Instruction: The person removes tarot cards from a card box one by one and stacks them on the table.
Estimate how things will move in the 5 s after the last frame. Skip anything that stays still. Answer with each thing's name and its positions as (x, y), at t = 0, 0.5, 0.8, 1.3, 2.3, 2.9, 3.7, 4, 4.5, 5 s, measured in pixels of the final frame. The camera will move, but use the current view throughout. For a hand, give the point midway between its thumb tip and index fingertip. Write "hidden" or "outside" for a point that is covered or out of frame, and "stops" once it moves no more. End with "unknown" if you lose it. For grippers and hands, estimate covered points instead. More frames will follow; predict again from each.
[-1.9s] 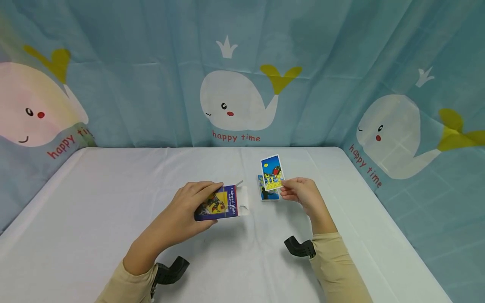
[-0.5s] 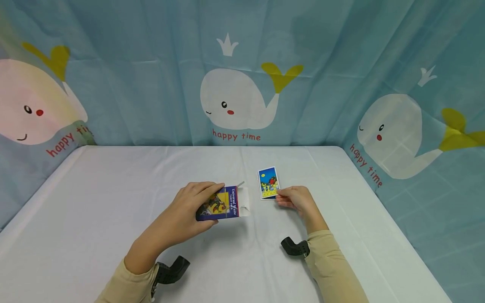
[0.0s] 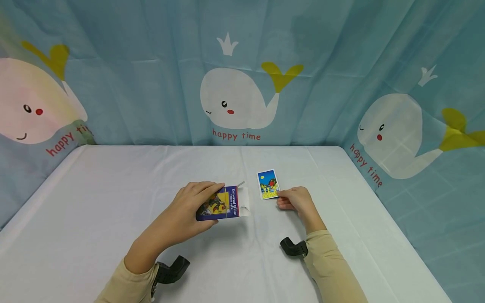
right hand: (275, 195) (275, 198) (276, 199) (275, 199) (266, 186) (247, 196) (241, 201) (240, 203) (240, 205) (248, 198)

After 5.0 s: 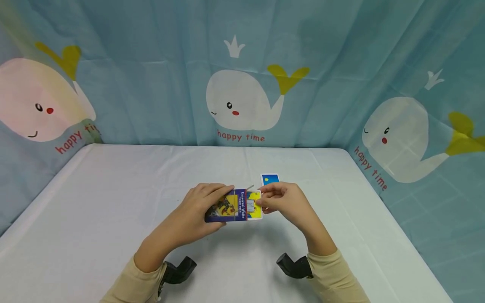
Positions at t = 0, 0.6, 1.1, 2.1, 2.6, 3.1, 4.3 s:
yellow and blue tarot card: (254, 205) (257, 208) (260, 208) (266, 206) (273, 188) (280, 173) (274, 181)
right hand: (253, 199) (256, 197) (268, 197) (282, 199) (290, 187) (292, 181) (277, 193)

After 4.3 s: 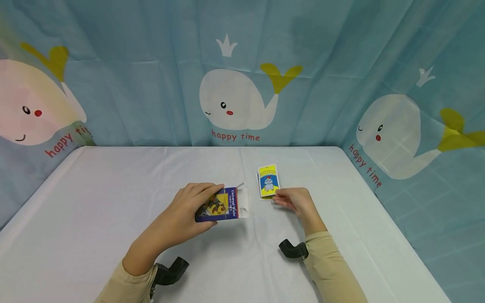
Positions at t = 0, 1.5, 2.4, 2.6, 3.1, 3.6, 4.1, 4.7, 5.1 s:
right hand: (273, 192) (274, 199) (275, 194) (269, 190) (265, 189) (265, 185) (262, 187) (248, 205) (245, 207)

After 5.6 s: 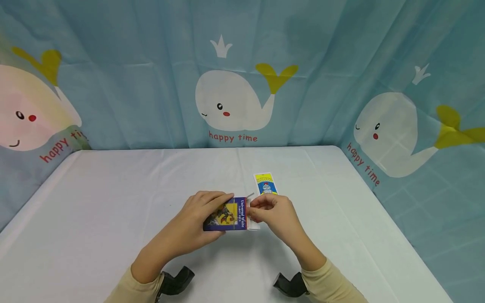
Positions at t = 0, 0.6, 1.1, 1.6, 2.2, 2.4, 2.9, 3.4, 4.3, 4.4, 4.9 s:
purple tarot card box: (227, 214) (224, 212) (224, 212) (224, 213) (222, 211) (221, 210) stops
white tarot card with rainbow: hidden (252, 212) (255, 213) (259, 214) (265, 215) (269, 218) (273, 199) (274, 181) (269, 180) stops
left hand: (223, 216) (221, 214) (220, 214) (221, 214) (218, 213) (217, 212) stops
right hand: (243, 210) (251, 204) (262, 202) (268, 203) (278, 209) (283, 214) (292, 200) (289, 188) (276, 192) stops

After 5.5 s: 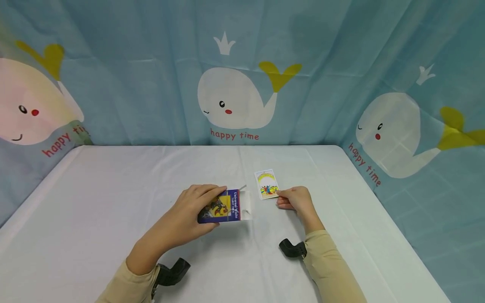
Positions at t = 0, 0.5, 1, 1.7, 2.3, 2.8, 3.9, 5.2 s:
right hand: (274, 195) (274, 196) (274, 196) (274, 196) (268, 189) (263, 193) (262, 187) (248, 208)

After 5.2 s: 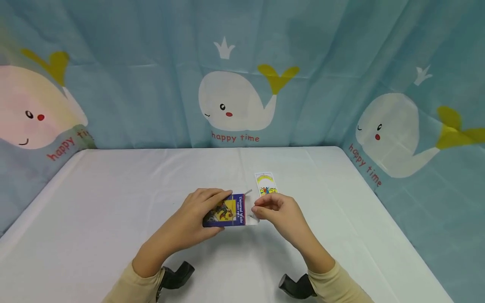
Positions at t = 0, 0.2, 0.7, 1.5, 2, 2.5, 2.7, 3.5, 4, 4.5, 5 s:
yellow tarot card with dark figure: hidden hidden hidden hidden (256, 214) (258, 216) (260, 214) (261, 214) (269, 204) (276, 179) (271, 179)
right hand: (248, 208) (248, 209) (246, 211) (248, 214) (251, 209) (257, 206) (261, 204) (272, 206) (285, 203) (290, 189) (281, 191)

